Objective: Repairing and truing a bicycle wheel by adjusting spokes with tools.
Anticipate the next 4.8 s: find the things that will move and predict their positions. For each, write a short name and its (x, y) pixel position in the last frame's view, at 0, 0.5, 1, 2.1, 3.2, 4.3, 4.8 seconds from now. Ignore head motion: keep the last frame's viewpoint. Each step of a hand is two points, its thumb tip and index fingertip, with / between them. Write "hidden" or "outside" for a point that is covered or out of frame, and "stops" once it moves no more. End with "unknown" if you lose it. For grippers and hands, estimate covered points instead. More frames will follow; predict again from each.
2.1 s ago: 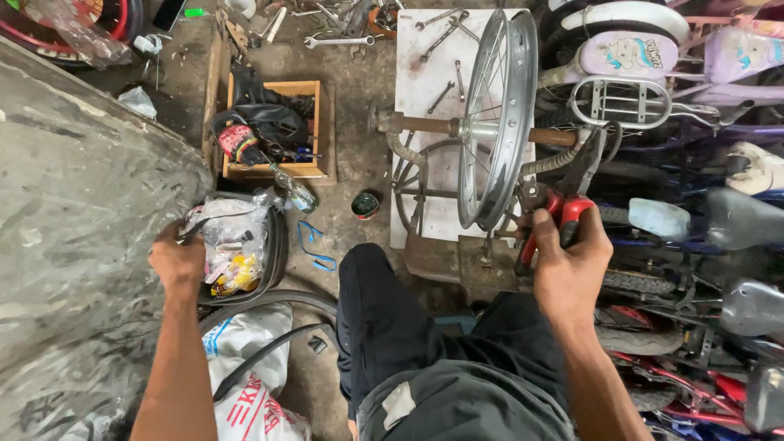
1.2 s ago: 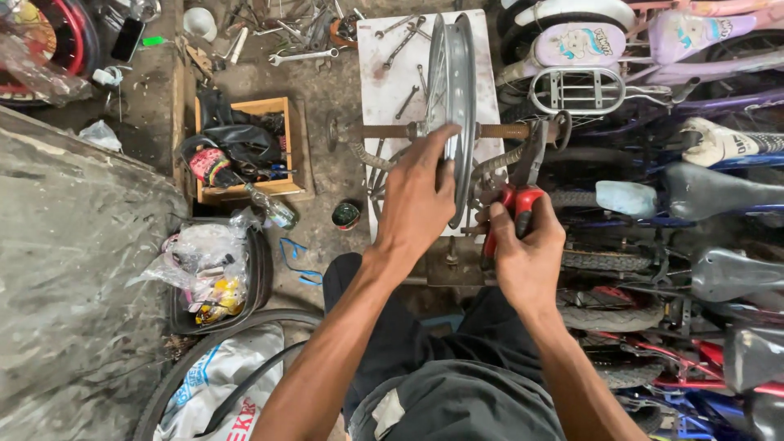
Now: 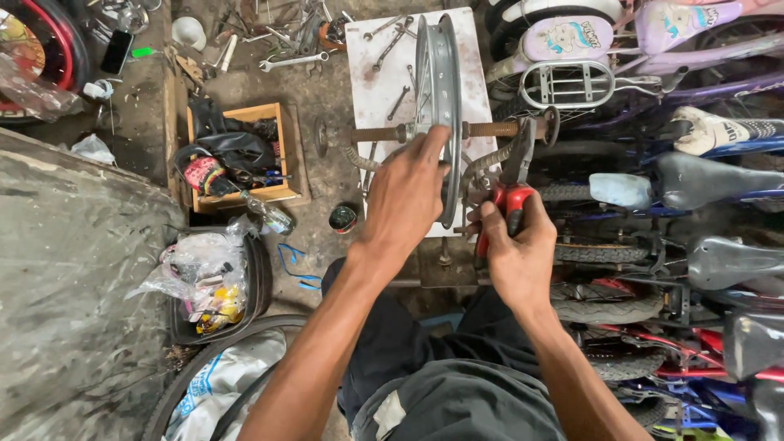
red-handled metal snips: (511, 196) (515, 192) (514, 194) (512, 196) (515, 191) (510, 194) (469, 172)
left hand: (443, 167)/(443, 135) (440, 114)/(422, 64) (420, 230)/(430, 213) (444, 125)/(440, 104) (421, 101)/(429, 55) (438, 43)/(436, 43) (434, 40)/(432, 32)
right hand: (487, 205)/(491, 204) (490, 205)/(492, 202) (490, 206)/(491, 202) (488, 208)/(489, 206) (491, 203)/(493, 202) (487, 205)/(491, 208) (449, 194)/(479, 158)

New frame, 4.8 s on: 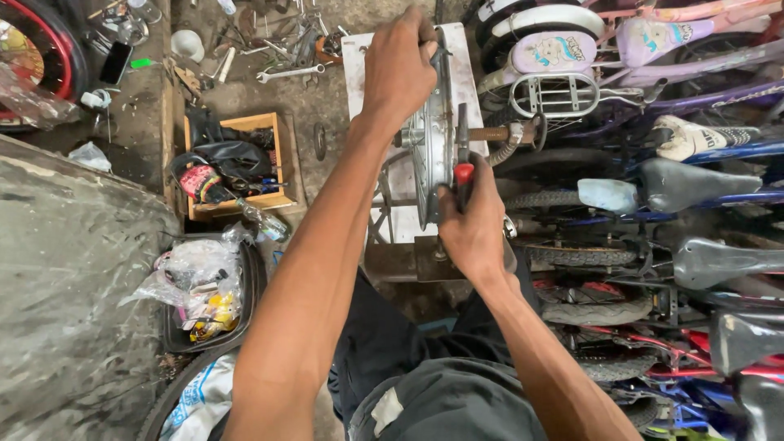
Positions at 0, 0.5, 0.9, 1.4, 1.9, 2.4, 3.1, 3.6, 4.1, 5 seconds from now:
red-handled metal snips: (463, 169) (455, 165) (453, 169) (470, 152) (464, 161) (469, 159) (462, 164) (467, 176) stops
silver spoked bicycle wheel: (431, 130) (431, 131) (430, 134) (439, 131) (435, 127) (439, 136) (427, 141) (434, 146) (434, 132) (437, 131)
short black rubber strip: hidden hidden hidden (435, 69) (434, 78) (441, 53) (415, 67) (388, 65) hidden hidden
left hand: (428, 48)/(426, 40) (403, 41)/(402, 50) (410, 29)/(414, 42) (423, 47)/(426, 48) (436, 63)/(436, 59) (448, 22)/(452, 49) (446, 49)/(448, 36) (447, 56)/(442, 49) (425, 132)/(436, 105) (433, 121)/(429, 84)
right hand: (445, 191)/(472, 156) (439, 190)/(463, 157) (433, 209)/(446, 182) (447, 176)/(467, 166) (444, 184)/(461, 174) (444, 171)/(465, 157) (440, 182)/(462, 178) (444, 194)/(461, 185) stops

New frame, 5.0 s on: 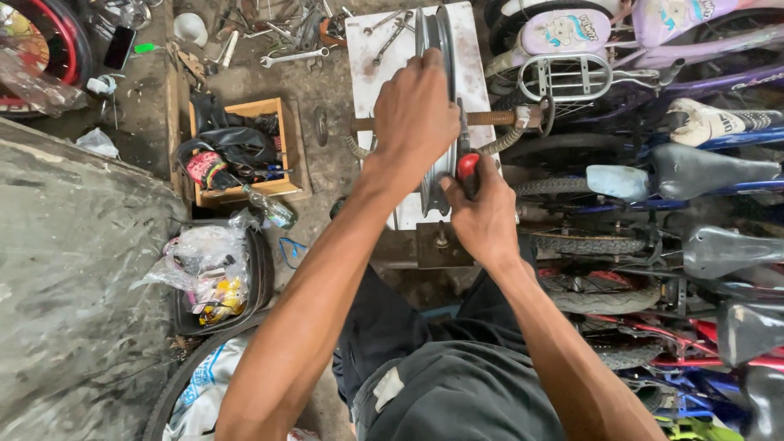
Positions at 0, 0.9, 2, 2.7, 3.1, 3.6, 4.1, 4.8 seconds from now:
red-handled metal snips: (467, 160) (459, 171) (452, 205) (464, 212) (467, 208) (466, 208) (478, 189) (470, 184)
left hand: (432, 105)/(428, 67) (222, 232)/(204, 210) (429, 168)/(438, 145) (440, 197)/(441, 147) (443, 193)/(445, 150) (440, 195)/(443, 151) (458, 169)/(449, 142) (460, 163)/(452, 132)
right hand: (446, 182)/(464, 175) (439, 185)/(454, 179) (465, 215)/(442, 202) (468, 230)/(448, 213) (473, 229)/(457, 214) (464, 233)/(460, 223) (473, 211)/(471, 211) (464, 217)/(471, 200)

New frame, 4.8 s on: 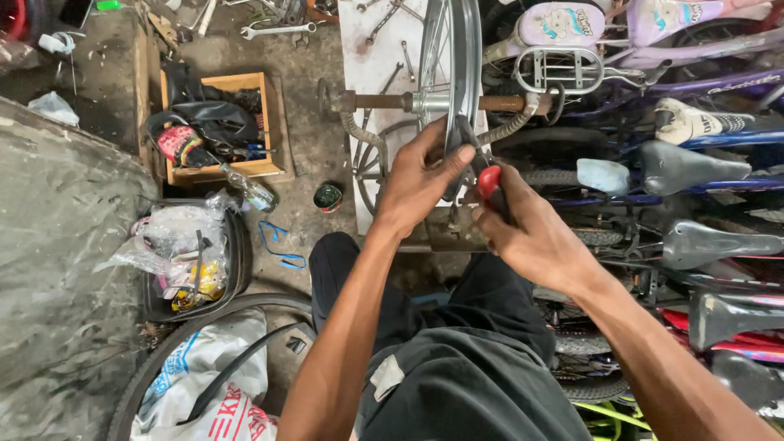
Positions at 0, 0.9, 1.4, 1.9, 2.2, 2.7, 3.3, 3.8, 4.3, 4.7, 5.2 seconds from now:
red-handled metal snips: (485, 174) (466, 163) (466, 162) (462, 163) (462, 148) (463, 151) (446, 133) (502, 149) (514, 167) (513, 175) (513, 174)
silver spoked bicycle wheel: (451, 98) (445, 102) (441, 108) (443, 111) (440, 103) (438, 104) (433, 94) (440, 103) stops
left hand: (475, 152)/(462, 120) (467, 148)/(460, 125) (467, 144)/(455, 118) (462, 141)/(455, 113) (451, 131)/(443, 101) (457, 128)/(454, 113) (439, 112)/(449, 116) (449, 136)/(445, 108) (450, 101)/(445, 66) (462, 174)/(442, 86) (465, 164)/(439, 96)
right hand: (479, 207)/(484, 190) (467, 195)/(494, 162) (462, 187)/(480, 175) (462, 192)/(481, 160) (453, 161)/(464, 164) (450, 169)/(460, 180) (440, 150)/(465, 145) (478, 164)/(482, 166) (486, 176)/(492, 168) (487, 183)/(495, 167) (487, 189)/(494, 165)

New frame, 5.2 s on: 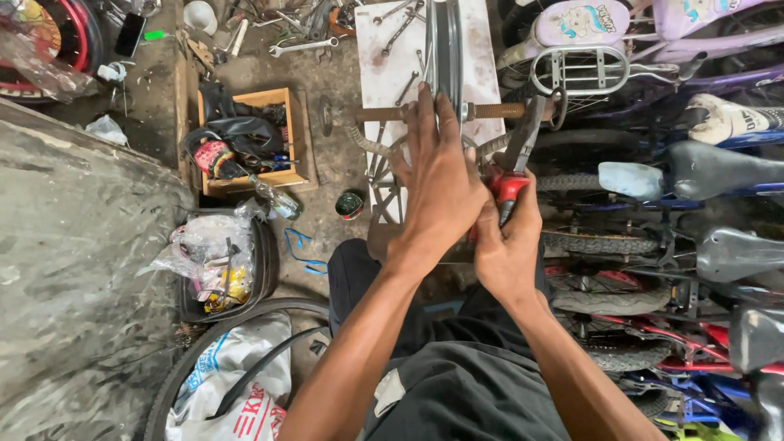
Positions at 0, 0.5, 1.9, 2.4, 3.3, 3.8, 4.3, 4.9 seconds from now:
left hand: (467, 168)/(439, 100) (451, 148)/(447, 88) (434, 81)/(446, 95) (442, 70)/(463, 64) (461, 45)/(456, 41) (452, 54)/(445, 51) (445, 137)/(437, 84) (453, 140)/(436, 133)
right hand: (483, 194)/(492, 169) (481, 190)/(487, 176) (485, 192)/(490, 180) (485, 190)/(489, 181) (482, 191)/(489, 178) (482, 194)/(490, 181) (478, 194)/(485, 184) (486, 206)/(478, 190)

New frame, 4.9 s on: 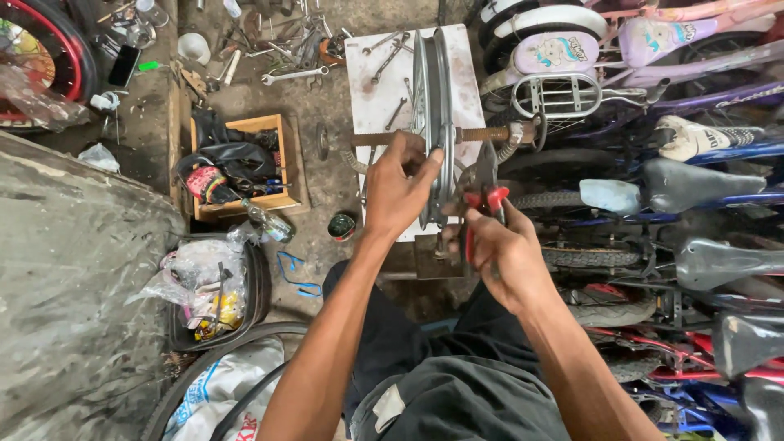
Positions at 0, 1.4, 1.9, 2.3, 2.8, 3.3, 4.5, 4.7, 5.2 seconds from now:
red-handled metal snips: (484, 200) (447, 231) (458, 229) (481, 237) (459, 243) (468, 251) (446, 235) stops
left hand: (437, 154)/(422, 148) (438, 163)/(436, 146) (429, 159)/(430, 158) (431, 161)/(428, 147) (443, 180)/(429, 142) (434, 204)/(438, 146) (435, 144)/(423, 169) (436, 143)/(420, 172) (435, 143)/(425, 164)
right hand: (472, 215)/(464, 200) (456, 236)/(435, 232) (469, 229)/(449, 238) (486, 266)/(464, 240) (475, 283)/(450, 247) (483, 297)/(452, 252) (461, 249)/(437, 236) (454, 237)/(430, 237) (449, 241)/(431, 247)

